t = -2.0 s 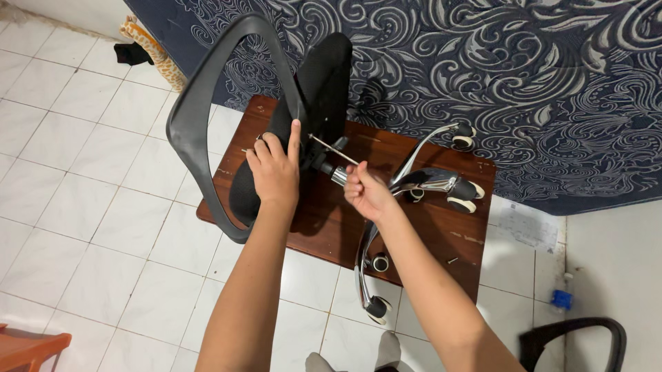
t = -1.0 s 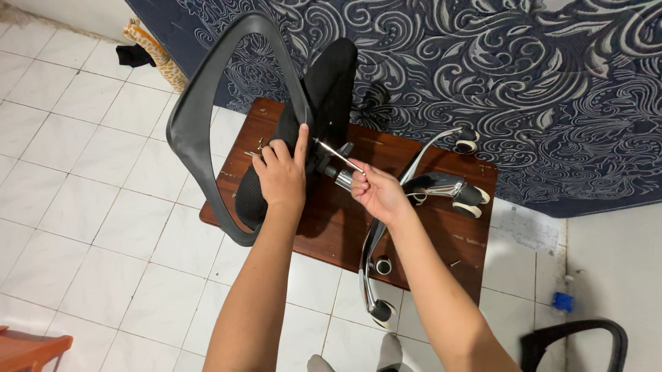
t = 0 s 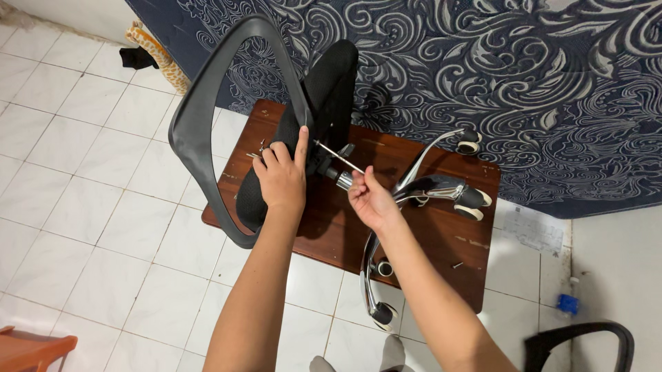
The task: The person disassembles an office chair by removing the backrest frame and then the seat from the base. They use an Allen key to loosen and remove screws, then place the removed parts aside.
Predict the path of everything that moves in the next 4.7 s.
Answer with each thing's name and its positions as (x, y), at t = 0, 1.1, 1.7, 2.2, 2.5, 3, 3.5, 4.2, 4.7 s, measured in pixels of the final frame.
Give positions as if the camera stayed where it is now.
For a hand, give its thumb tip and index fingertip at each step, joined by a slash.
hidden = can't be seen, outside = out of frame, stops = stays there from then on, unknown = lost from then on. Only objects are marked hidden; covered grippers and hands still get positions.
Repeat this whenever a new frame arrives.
left hand: (288, 166)/(303, 129) (288, 163)/(302, 128) (286, 163)/(301, 128) (288, 166)/(302, 131) (286, 165)/(301, 131) (286, 168)/(301, 131) (287, 164)/(301, 130) (289, 171)/(298, 129) (295, 174)/(288, 129)
right hand: (370, 168)/(356, 174) (363, 173)/(357, 178) (361, 175)/(359, 169) (364, 172)/(357, 171) (363, 181)/(352, 172) (368, 172)/(359, 180) (363, 178)/(365, 175) (365, 168)/(355, 169) (362, 169)/(350, 163)

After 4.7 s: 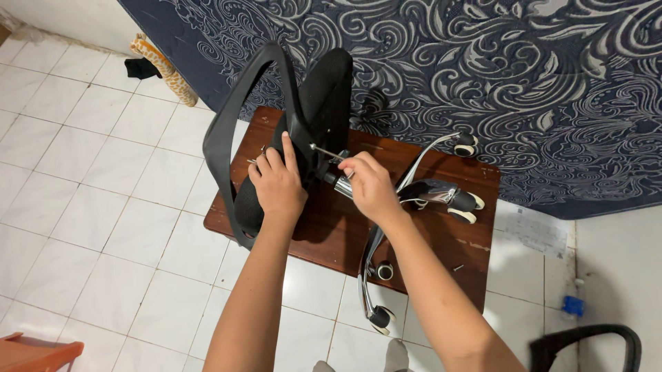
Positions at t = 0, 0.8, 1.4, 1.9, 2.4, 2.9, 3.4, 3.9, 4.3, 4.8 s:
silver Allen key: (331, 154) (362, 183) hidden hidden hidden hidden (337, 174) (401, 248) (472, 306) (485, 299)
black office chair with chrome base: (303, 155) (303, 158) (307, 160) (305, 163) (306, 161) (305, 157) (305, 160) (302, 161) (299, 155) (278, 162)
silver screw: (312, 147) (306, 145) (302, 150) (298, 153) (303, 153) (299, 154) (323, 164) (386, 228) (452, 273) (478, 266)
left hand: (292, 178)/(283, 133) (284, 179)/(288, 131) (285, 182)/(284, 131) (281, 169)/(282, 134) (281, 174)/(283, 134) (283, 169)/(286, 133) (286, 179)/(288, 131) (302, 191)/(288, 130) (307, 185)/(305, 152) (423, 262)/(428, 252)
right hand: (356, 172)/(344, 166) (370, 144)/(360, 150) (304, 152)/(310, 147) (300, 155)/(303, 147) (303, 154)/(310, 151) (301, 152)/(311, 151) (327, 175)/(335, 173) (387, 238)/(395, 237) (454, 282)/(458, 283) (477, 275)/(481, 276)

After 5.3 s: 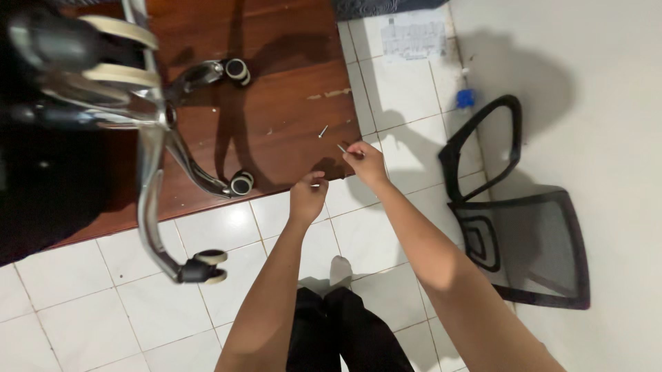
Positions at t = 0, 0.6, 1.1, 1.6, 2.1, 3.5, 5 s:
silver Allen key: (351, 155) (335, 142) (336, 128) (350, 223) hidden outside (80, 134)
silver screw: (316, 186) (314, 171) (304, 185) (123, 344) outside hidden outside
silver screw: (323, 131) (323, 131) (312, 164) (295, 214) outside hidden outside
left hand: (323, 180)/(321, 174) (326, 182)/(320, 174) (323, 192)/(317, 184) (300, 210)/(285, 186) outside unknown
right hand: (345, 155)/(349, 153) (331, 149)/(333, 125) (336, 131)/(342, 127) (308, 206)/(307, 201) outside outside (66, 124)/(86, 120)

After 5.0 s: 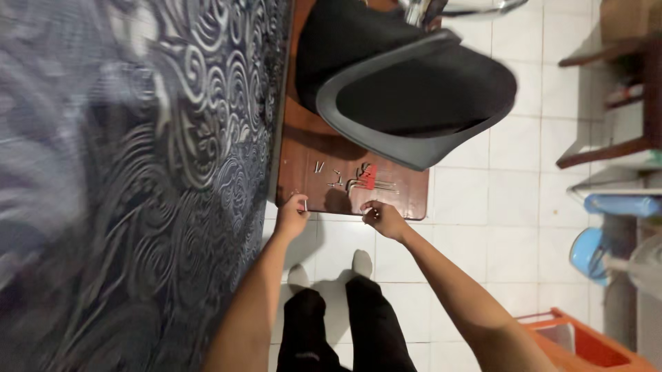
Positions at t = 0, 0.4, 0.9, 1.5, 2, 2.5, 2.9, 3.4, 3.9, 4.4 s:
silver Allen key: (374, 214) (393, 234) (420, 263) (458, 305) (488, 218) (443, 104) (399, 52) (389, 44) (386, 62) (374, 51)
black office chair with chrome base: (403, 72) (403, 72) (403, 72) (313, 147) (327, 138) (346, 123) (364, 104) (377, 98) (377, 96) (373, 88)
silver screw: (302, 209) (338, 130) (257, 275) (257, 275) (257, 275) hidden hidden hidden hidden hidden
silver screw: (305, 205) (341, 126) (263, 275) (263, 275) (263, 275) hidden hidden hidden hidden hidden
left hand: (307, 214)/(305, 199) (335, 162)/(331, 150) (327, 193)/(314, 166) (251, 188)/(219, 148) (287, 150)/(264, 102) (368, 115)/(351, 71) (374, 90)/(358, 72) (369, 90)/(363, 70) (373, 83)/(367, 65) (376, 80)/(368, 60)
right hand: (366, 219)/(365, 210) (344, 151)/(347, 148) (356, 190)/(362, 184) (425, 264)/(429, 260) (458, 188)/(458, 182) (462, 93)/(466, 88) (412, 54)/(416, 54) (406, 51)/(403, 41) (399, 56)/(393, 50) (386, 61)/(388, 57)

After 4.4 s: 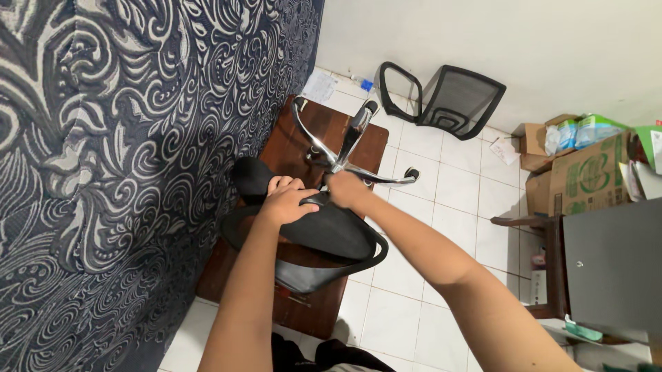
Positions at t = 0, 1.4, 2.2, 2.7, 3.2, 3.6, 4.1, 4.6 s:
silver Allen key: (325, 186) (345, 196) (345, 188) (344, 194) (342, 199) (371, 207) (410, 217) (451, 247)
black office chair with chrome base: (309, 216) (312, 212) (307, 214) (305, 216) (303, 218) (303, 222) (298, 219) (294, 215)
left hand: (315, 209)/(315, 193) (315, 207)/(317, 191) (312, 206)/(313, 192) (310, 206)/(303, 187) (309, 209)/(310, 194) (310, 212)/(302, 200) (306, 212)/(306, 194) (301, 200)/(307, 190)
right hand: (332, 195)/(334, 192) (360, 196)/(362, 191) (355, 187)/(355, 184) (311, 203)/(311, 188) (354, 196)/(357, 195) (316, 204)/(319, 194) (427, 222)/(433, 219) (470, 256)/(479, 257)

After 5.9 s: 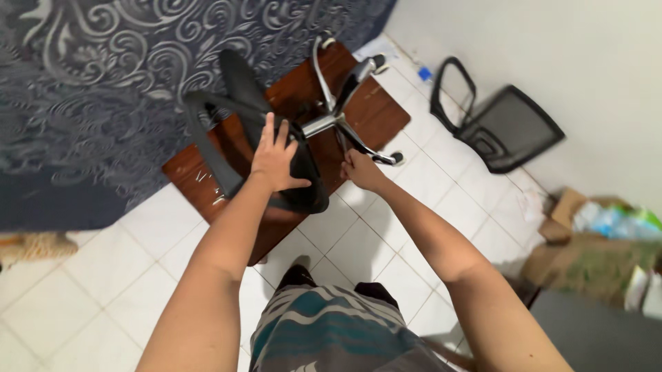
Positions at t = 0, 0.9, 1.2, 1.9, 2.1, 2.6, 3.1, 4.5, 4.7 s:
silver Allen key: (343, 147) (324, 192) (326, 187) (322, 192) (321, 194) (321, 191) (320, 189) (326, 192) (327, 196)
black office chair with chrome base: (271, 139) (285, 169) (289, 163) (289, 162) (284, 159) stops
left hand: (309, 185)/(295, 139) (335, 222)/(294, 199) (334, 223)/(295, 197) (324, 220)/(294, 196) (331, 223)/(293, 198) stops
right hand: (344, 163)/(349, 165) (330, 187)/(328, 186) (328, 188)/(325, 191) (326, 213)/(325, 211) (318, 179)/(323, 187) (323, 177)/(326, 183) (319, 177)/(321, 181) (337, 183)/(341, 182) (339, 195)/(343, 193)

